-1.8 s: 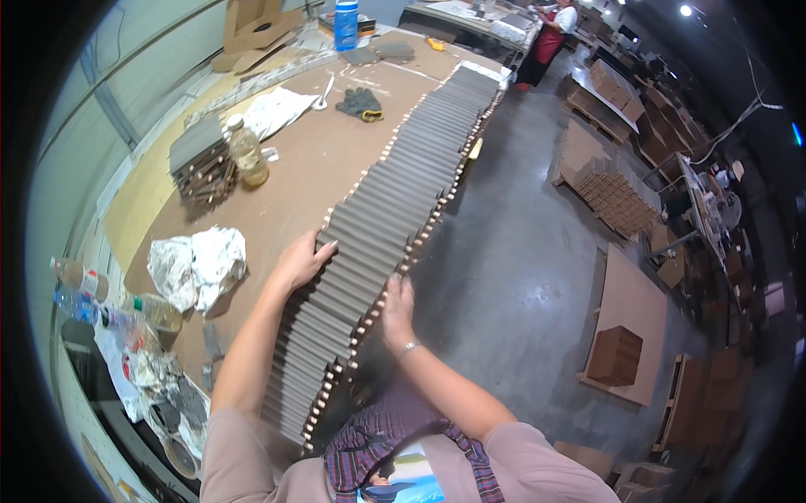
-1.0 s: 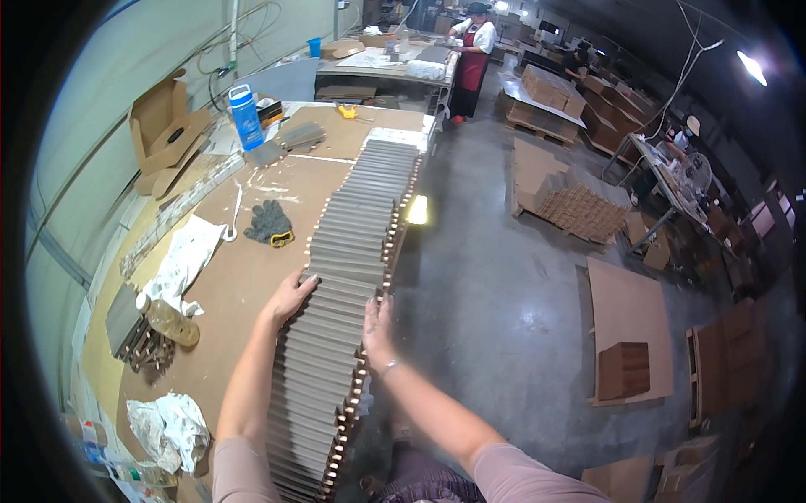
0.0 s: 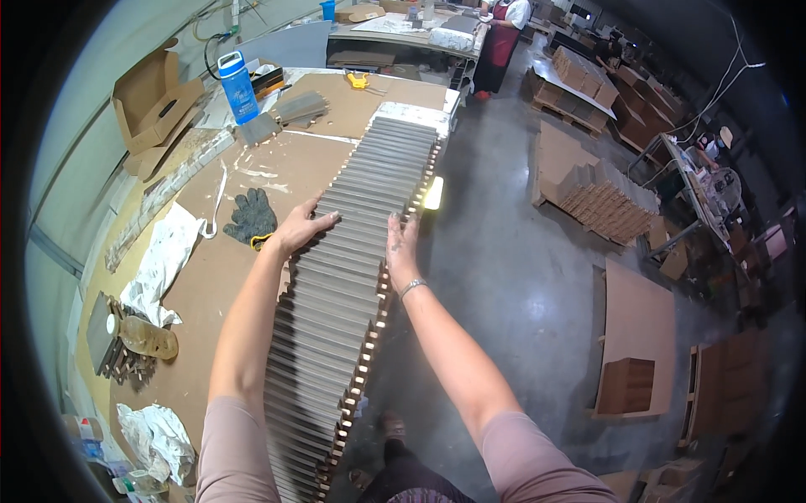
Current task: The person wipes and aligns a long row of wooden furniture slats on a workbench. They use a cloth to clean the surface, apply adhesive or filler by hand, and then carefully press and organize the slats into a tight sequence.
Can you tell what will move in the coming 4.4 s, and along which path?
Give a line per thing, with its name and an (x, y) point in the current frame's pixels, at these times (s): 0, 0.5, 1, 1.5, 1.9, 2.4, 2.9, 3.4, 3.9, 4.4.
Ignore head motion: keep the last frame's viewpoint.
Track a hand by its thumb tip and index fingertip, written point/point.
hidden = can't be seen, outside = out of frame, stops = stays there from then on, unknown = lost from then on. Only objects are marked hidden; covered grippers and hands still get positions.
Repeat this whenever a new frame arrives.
row of grey wooden slats: (346, 264) (346, 263) (326, 310) (321, 343) (333, 316) (332, 284) (320, 326) stops
left hand: (338, 215)/(322, 193) (311, 235)/(300, 221) (241, 352)/(242, 336) (253, 388)/(246, 362) (273, 338)/(264, 315) (289, 298)/(267, 270) (196, 490)/(173, 470) unknown
right hand: (389, 213)/(408, 208) (386, 228)/(412, 221) (403, 315)/(420, 294) (370, 324)/(386, 303) (379, 289)/(386, 281) (358, 293)/(368, 282) (401, 314)/(414, 295) outside/(237, 490) unknown

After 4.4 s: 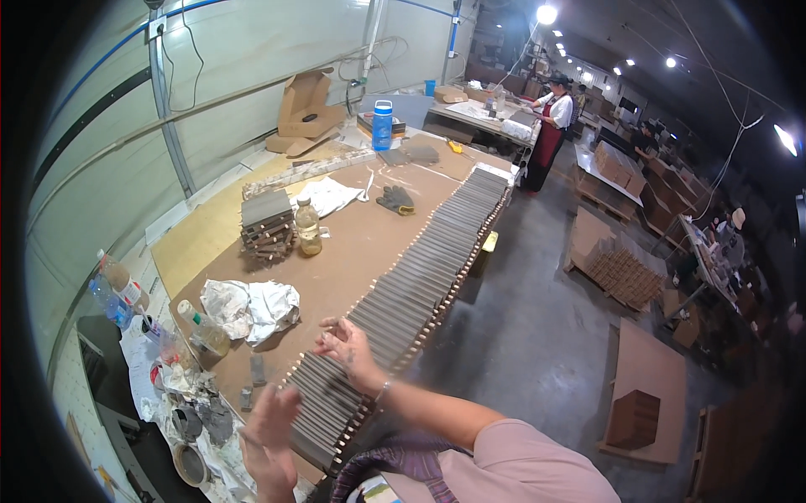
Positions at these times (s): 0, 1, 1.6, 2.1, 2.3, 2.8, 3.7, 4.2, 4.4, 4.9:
left hand: (246, 428)/(281, 387) (267, 405)/(295, 355) (283, 395)/(267, 367) (282, 454)/(265, 431) (282, 455)/(267, 434) (285, 457)/(271, 439) (282, 456)/(274, 446) (285, 450)/(279, 450) (280, 442)/(273, 433) outside
right hand: (320, 334)/(314, 331) (327, 303)/(321, 292) (344, 400)/(329, 399) (417, 441)/(408, 427) (413, 439)/(405, 427) (414, 442)/(410, 431) (372, 428)/(375, 429) (375, 424)/(369, 425) (383, 401)/(374, 406) (289, 421)/(260, 433)

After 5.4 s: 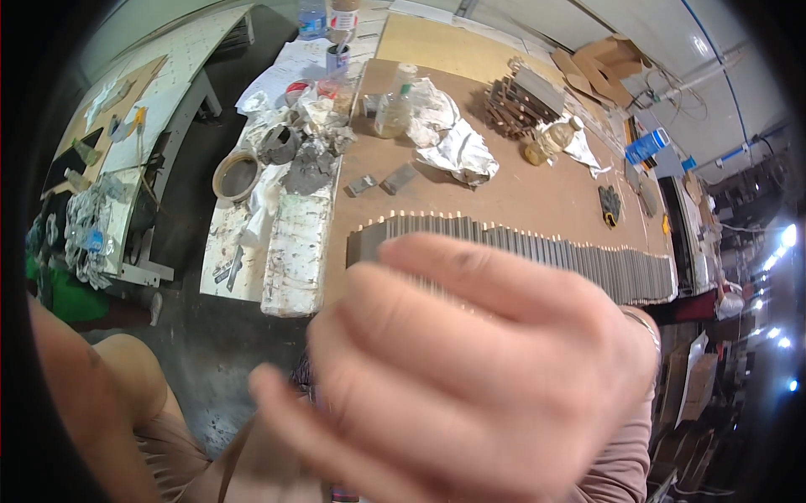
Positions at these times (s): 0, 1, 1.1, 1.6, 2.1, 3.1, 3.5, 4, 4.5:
crumpled white cloth: (460, 152) (460, 152) (460, 152) (460, 152) (460, 152) (460, 152) (460, 152) (455, 155) (517, 189)

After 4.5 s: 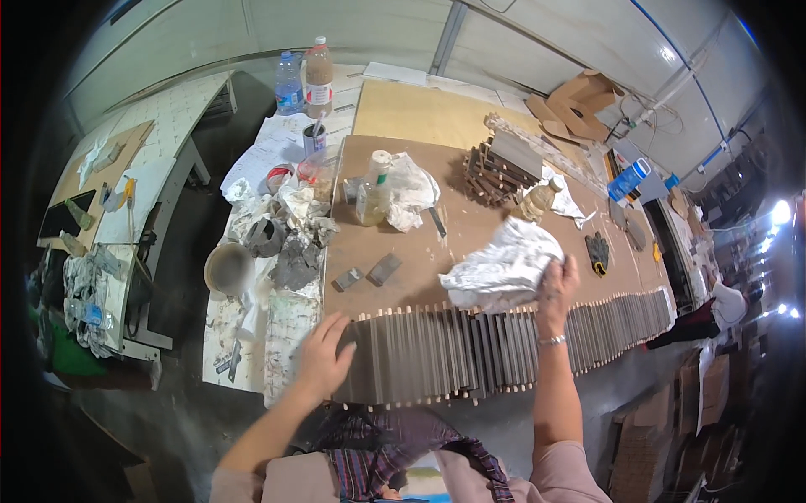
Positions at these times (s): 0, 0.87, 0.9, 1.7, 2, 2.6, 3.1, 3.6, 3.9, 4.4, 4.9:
crumpled white cloth: (504, 268) (554, 382) (554, 383) (446, 266) stops
row of grey wooden slats: (523, 345) (523, 345) (523, 345) (523, 345) (522, 345) (526, 344) (526, 343) (545, 345) (553, 345) (582, 337) (582, 337)
left hand: (352, 344)/(343, 318) (372, 354)/(353, 325) (372, 353)/(354, 324) (422, 317)/(425, 298) (444, 312)/(449, 298) (445, 314)/(448, 300) (529, 311)/(528, 293) (541, 322)/(542, 307) (543, 322)/(547, 309) (498, 284)/(500, 265) (399, 276)/(396, 265)
right hand: (553, 260)/(549, 267) (600, 363)/(597, 377) (602, 362)/(599, 376) (465, 420)/(462, 420) (451, 395)/(445, 403) (455, 399)/(444, 408) (533, 392)/(537, 388) (523, 393)/(538, 371) (520, 392)/(533, 371) (522, 401)/(539, 384) (546, 388)/(554, 374)

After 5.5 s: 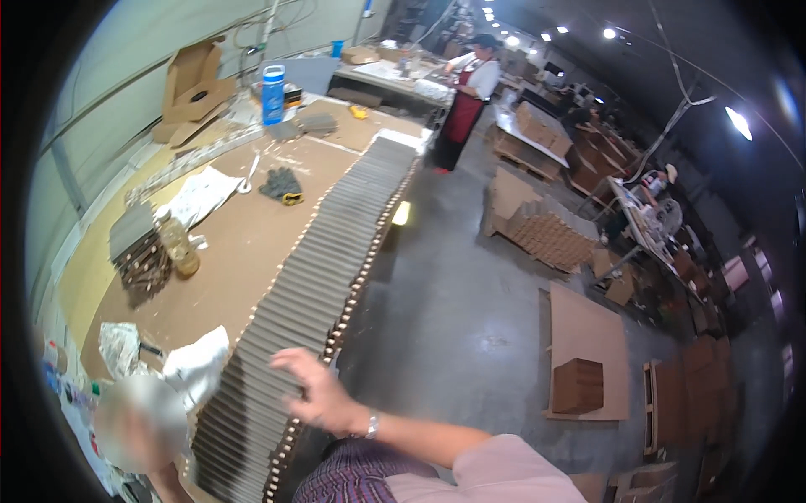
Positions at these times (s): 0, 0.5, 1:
crumpled white cloth: (195, 365) (202, 426) (236, 433)
left hand: (145, 411)/(147, 410) (205, 460)/(203, 447) (159, 477)/(151, 467)
right hand: (288, 397)/(274, 361) (230, 442)/(211, 427) (227, 401)/(219, 388)

